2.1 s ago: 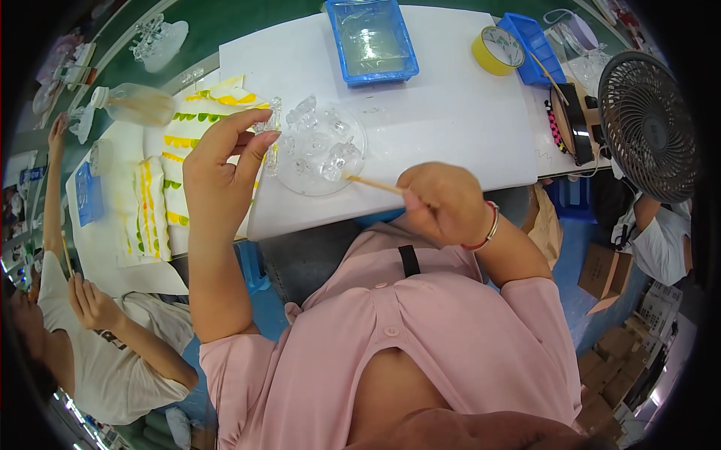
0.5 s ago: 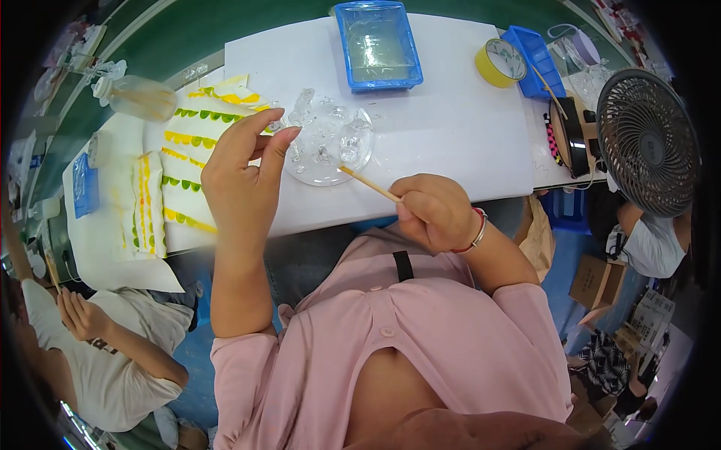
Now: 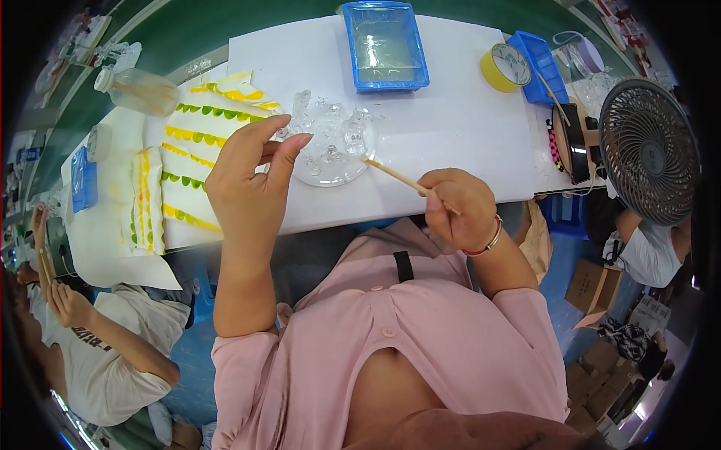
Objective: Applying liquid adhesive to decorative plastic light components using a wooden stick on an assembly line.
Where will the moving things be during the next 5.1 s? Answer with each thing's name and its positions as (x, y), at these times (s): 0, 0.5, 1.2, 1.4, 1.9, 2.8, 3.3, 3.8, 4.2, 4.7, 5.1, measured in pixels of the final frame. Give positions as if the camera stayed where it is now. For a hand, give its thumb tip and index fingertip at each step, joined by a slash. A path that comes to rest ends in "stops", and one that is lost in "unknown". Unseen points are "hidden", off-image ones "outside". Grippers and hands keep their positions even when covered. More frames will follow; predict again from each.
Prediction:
wooden glue brush: (406, 180) (397, 192) (403, 199) (404, 201) (406, 181) (395, 182) (410, 183) (462, 79) (451, 73) (424, 155) (409, 154)
left hand: (303, 137)/(286, 121) (302, 145)/(288, 116) (312, 162)/(303, 136) (315, 165)/(309, 138) (330, 176)/(325, 165) (313, 187)/(300, 149) (309, 198)/(300, 149) (317, 185)/(297, 149) (330, 181)/(306, 140) (296, 164)/(287, 140) (302, 164)/(296, 147)
right hand: (423, 194)/(431, 192) (413, 203)/(423, 204) (425, 208)/(432, 210) (419, 211)/(427, 212) (420, 193)/(427, 190) (409, 188)/(417, 189) (429, 186)/(435, 188) (490, 77)/(492, 76) (467, 66)/(472, 66) (451, 155)/(454, 154) (425, 163)/(431, 162)

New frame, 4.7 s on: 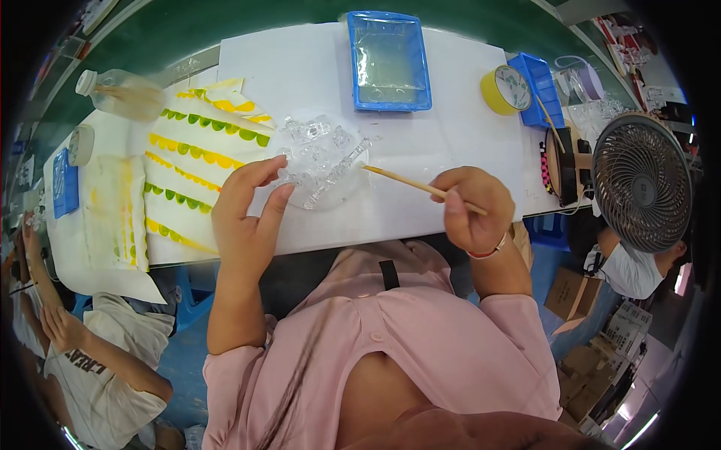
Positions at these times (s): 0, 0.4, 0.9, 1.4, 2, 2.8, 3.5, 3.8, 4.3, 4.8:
wooden glue brush: (422, 187) (406, 183) (403, 196) (413, 171) (409, 177) (409, 200) (419, 199) (424, 204) (435, 194) (442, 174)
clear plastic ornament on round base: (323, 161) (322, 165) (327, 165) (326, 166) (327, 167) (336, 166) (341, 166) (347, 166) (351, 166) (359, 160)
left hand: (287, 187)/(278, 161) (293, 186)/(287, 168) (310, 196)/(302, 180) (308, 193)/(301, 180) (306, 191)/(299, 178) (326, 190)/(319, 178) (338, 196)/(331, 183) (347, 194)/(338, 181) (345, 196)/(338, 185) (359, 189)/(349, 181)
right hand: (450, 188)/(453, 188) (422, 193)/(429, 193) (419, 207)/(425, 208) (433, 171)/(437, 172) (428, 175)/(433, 177) (429, 200)/(435, 204) (437, 197)/(442, 200) (435, 201)/(442, 203) (448, 196)/(452, 192) (462, 179)/(464, 179)

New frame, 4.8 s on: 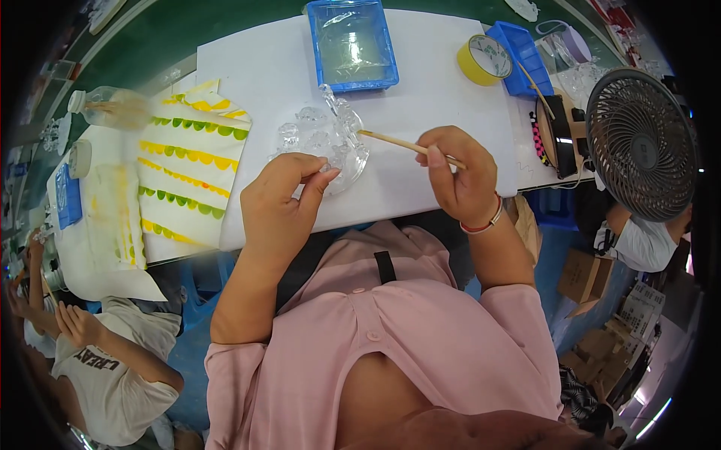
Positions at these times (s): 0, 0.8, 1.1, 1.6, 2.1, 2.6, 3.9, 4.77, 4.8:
wooden glue brush: (410, 146) (417, 159) (409, 193) (423, 157) (399, 197) (427, 189) (447, 118) (442, 123) (442, 126)
clear plastic ornament on round base: (327, 143) (332, 141) (338, 140) (339, 139) (340, 141) (342, 151) hidden hidden hidden
left hand: (330, 171)/(318, 164) (336, 171)/(332, 158) (344, 168)/(341, 155) (346, 172)/(341, 162) (343, 166)/(339, 154) (326, 154)/(315, 131) outside (265, 168)/(256, 165) (256, 178)/(248, 176)
right hand: (433, 150)/(434, 148) (432, 160)/(435, 159) (425, 191)/(431, 192) (438, 154)/(441, 152) (417, 204)/(424, 202) (445, 191)/(450, 192) (442, 175)/(433, 162) stops

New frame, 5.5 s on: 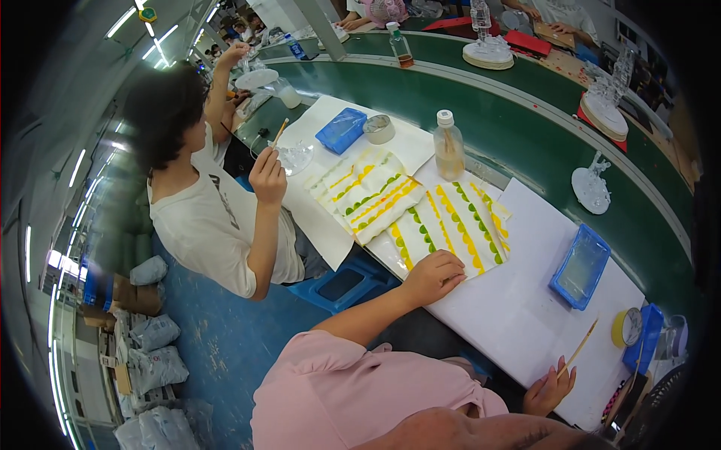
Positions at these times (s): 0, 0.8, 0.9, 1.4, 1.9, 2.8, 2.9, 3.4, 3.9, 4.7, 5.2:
clear plastic ornament on round base: hidden hidden hidden hidden hidden hidden hidden hidden hidden (315, 71) (377, 138)
left hand: (462, 279)/(460, 274) (461, 277)/(462, 273) (460, 277)/(460, 273) (462, 279)/(462, 276) (463, 279)/(460, 276) (368, 189)/(371, 180) (339, 172)/(342, 161) (338, 178)/(344, 186) (337, 183)/(347, 186) (353, 162)/(328, 145) (360, 116)/(341, 112)

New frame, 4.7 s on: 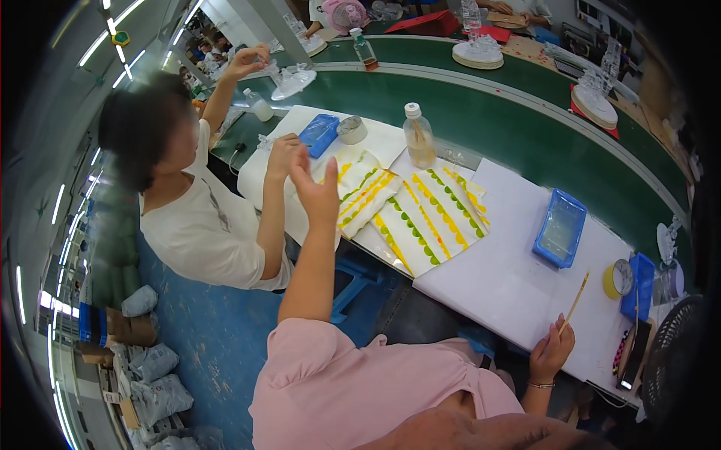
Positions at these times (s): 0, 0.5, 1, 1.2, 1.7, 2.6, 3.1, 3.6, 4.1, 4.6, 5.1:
wooden glue brush: (575, 303) (571, 303) (568, 304) (570, 307) (568, 306) (552, 239) (553, 238) (562, 234) (583, 278) (586, 272) (548, 236)
clear plastic ornament on round base: (290, 80) (351, 136) (386, 176) (425, 195) (470, 223) (496, 275) (497, 276) (495, 274) (455, 251) (497, 269) (513, 269)
left hand: (332, 159)/(307, 147) (334, 117)/(315, 116) (357, 135)/(366, 134) (398, 150)/(408, 146) (455, 180)/(456, 176) (497, 262)/(498, 254) (499, 264)/(499, 255) (494, 252)/(493, 245) (438, 226)/(456, 223) (479, 232)/(483, 223) (500, 255)/(501, 244)
right hand: (552, 336)/(555, 325) (550, 336)/(552, 325) (549, 339)/(551, 328) (549, 339)/(551, 327) (542, 341)/(547, 329) (513, 280)/(523, 276) (516, 279)/(524, 276) (523, 279)/(534, 271) (536, 302)/(546, 296) (545, 294)/(548, 288) (517, 276)/(525, 268)

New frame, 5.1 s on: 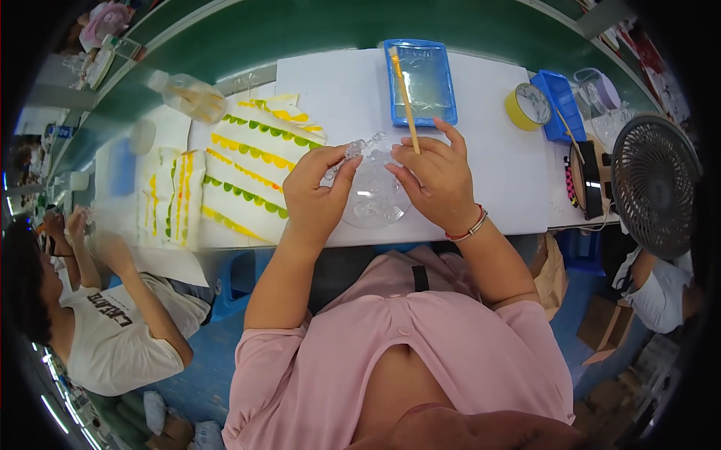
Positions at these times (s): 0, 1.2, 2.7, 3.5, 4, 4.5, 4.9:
wooden glue brush: (406, 101) (484, 113) (462, 105) (453, 114) (489, 116) (456, 195) (422, 198)
clear plastic ornament on round base: (372, 183) (365, 161) (360, 161) (359, 160) (358, 160) (359, 160) (365, 158)
left hand: (353, 160)/(345, 148) (345, 142)/(336, 130) (338, 153)/(328, 136) (337, 150)/(329, 138) (334, 153)/(323, 133) (327, 151)/(320, 128) (321, 153)/(310, 132)
right hand: (392, 170)/(396, 157) (522, 108)/(502, 111) (480, 95)/(480, 97) (473, 115)/(472, 114) (530, 115)/(521, 114) (509, 210)/(500, 200) (445, 220)/(447, 211)

